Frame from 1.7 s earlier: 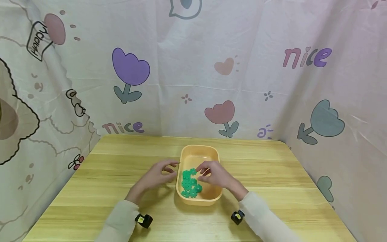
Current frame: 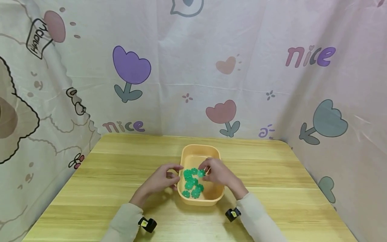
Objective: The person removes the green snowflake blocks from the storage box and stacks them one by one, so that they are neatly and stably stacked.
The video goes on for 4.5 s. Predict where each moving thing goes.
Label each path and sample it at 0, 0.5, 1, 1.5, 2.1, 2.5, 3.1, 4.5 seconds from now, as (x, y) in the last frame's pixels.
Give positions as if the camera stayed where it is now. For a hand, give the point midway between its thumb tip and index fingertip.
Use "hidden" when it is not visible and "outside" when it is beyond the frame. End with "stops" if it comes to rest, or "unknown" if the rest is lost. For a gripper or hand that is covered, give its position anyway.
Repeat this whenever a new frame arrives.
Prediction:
green snowflake block: (201, 173) (224, 166) (239, 172) (242, 177) stops
right hand: (196, 176) (221, 169) (236, 175) (239, 180) (240, 181) (241, 181) (239, 177) (195, 193)

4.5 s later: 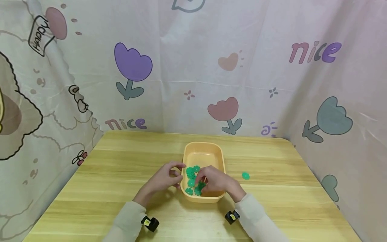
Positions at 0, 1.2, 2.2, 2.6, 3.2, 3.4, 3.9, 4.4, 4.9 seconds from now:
green snowflake block: (198, 192) (197, 192) (200, 189) (200, 188) (218, 174) (227, 172) (243, 172) (246, 174) (245, 175)
right hand: (196, 190) (192, 196) (194, 194) (195, 192) (214, 177) (224, 175) (240, 176) (243, 177) (243, 178)

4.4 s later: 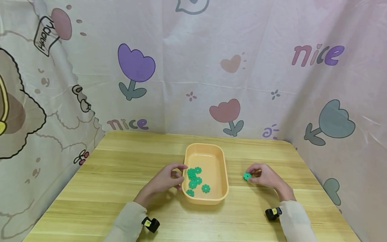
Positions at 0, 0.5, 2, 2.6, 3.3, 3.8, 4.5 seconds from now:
right hand: (244, 179) (244, 180) (244, 181) (244, 181) (244, 181) (244, 181) (229, 173)

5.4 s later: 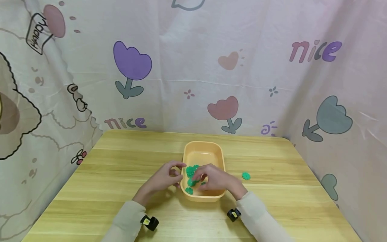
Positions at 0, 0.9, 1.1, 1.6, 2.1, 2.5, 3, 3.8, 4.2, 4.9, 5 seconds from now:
green snowflake block: (189, 191) (190, 191) (191, 190) (193, 189) (200, 183) (207, 178) (217, 173) (239, 169) (246, 172) stops
right hand: (191, 189) (185, 195) (187, 194) (189, 193) (197, 186) (204, 182) (215, 176) (237, 173) (244, 175) stops

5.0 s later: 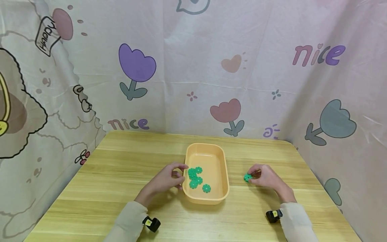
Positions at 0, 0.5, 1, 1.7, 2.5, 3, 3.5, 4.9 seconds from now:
right hand: (246, 180) (246, 180) (245, 180) (245, 181) (244, 177) (228, 171) (211, 178) (202, 191)

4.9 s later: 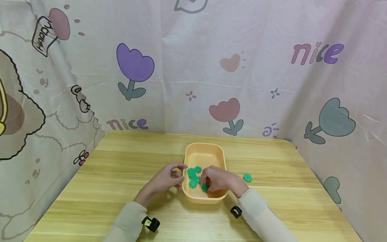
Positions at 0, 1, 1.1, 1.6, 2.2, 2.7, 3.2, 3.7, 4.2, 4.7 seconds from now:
green snowflake block: (205, 188) (212, 176) (214, 174) (226, 172) (240, 172) (247, 174) stops
right hand: (201, 191) (208, 180) (211, 178) (223, 175) (238, 176) (244, 177) stops

